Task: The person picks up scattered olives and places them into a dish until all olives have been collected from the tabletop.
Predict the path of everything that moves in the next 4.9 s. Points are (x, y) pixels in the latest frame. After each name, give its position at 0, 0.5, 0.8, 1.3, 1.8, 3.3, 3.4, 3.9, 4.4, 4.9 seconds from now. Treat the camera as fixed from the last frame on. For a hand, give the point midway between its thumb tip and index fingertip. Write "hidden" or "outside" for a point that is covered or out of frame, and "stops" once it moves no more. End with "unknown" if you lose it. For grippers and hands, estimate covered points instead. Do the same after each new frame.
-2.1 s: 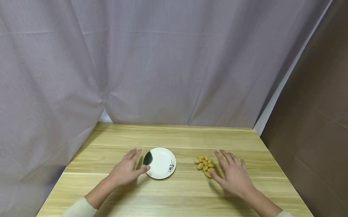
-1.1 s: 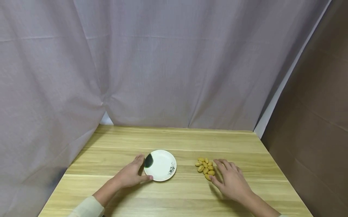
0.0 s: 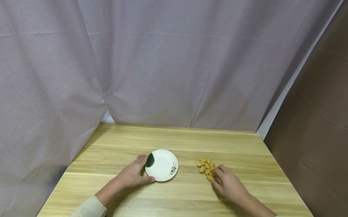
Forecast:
yellow olive: (210, 178) (209, 177) (209, 177) (207, 175) (200, 169) (172, 168) (170, 168) stops
right hand: (216, 177) (215, 178) (216, 178) (214, 175) (205, 169) (178, 168) (176, 168) (174, 169) (175, 169) (179, 168)

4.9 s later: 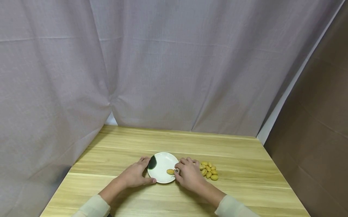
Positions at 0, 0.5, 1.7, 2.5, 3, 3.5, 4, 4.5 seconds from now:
yellow olive: (204, 172) hidden hidden (203, 173) (203, 173) (200, 171) (194, 168) (189, 166)
right hand: (181, 170) (192, 166) (207, 169) (208, 173) (207, 172) (205, 170) (199, 168) (192, 166)

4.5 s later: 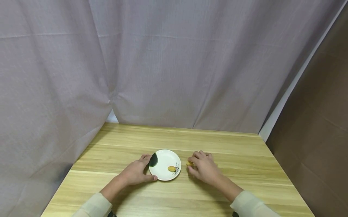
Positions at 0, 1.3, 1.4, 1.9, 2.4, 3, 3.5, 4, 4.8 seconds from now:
yellow olive: (190, 163) (175, 163) stops
right hand: (194, 164) (179, 163) (179, 163) (179, 164) (182, 162) (205, 168) (210, 170) stops

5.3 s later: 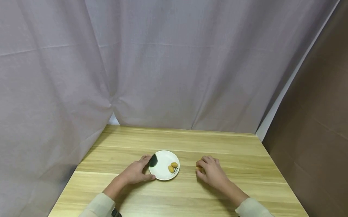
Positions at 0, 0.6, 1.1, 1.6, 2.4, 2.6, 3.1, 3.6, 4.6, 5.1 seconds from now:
yellow olive: (199, 169) (185, 168) (171, 173) (169, 174) stops
right hand: (202, 168) (187, 167) (175, 173) (173, 175) (175, 172) (179, 171) (190, 168) (198, 167) (206, 166) (206, 165)

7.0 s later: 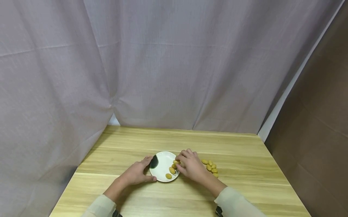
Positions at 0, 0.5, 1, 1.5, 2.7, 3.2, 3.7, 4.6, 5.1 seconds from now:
yellow olive: (176, 162) (168, 164) (165, 170) stops
right hand: (182, 162) (173, 165) (170, 170) (170, 170) (199, 159) (207, 161) (208, 162) (209, 162) (206, 159)

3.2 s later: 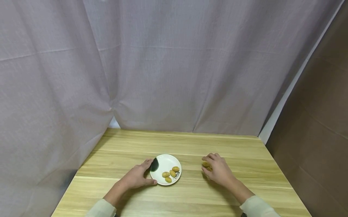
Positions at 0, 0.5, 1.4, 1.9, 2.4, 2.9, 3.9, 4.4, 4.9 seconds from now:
yellow olive: (206, 165) (205, 164) (205, 163) (203, 162) (196, 160) (187, 160) (171, 164) (167, 165) (165, 168)
right hand: (207, 164) (208, 165) (210, 165) (207, 162) (199, 160) (191, 161) (176, 165) (173, 166) (171, 168)

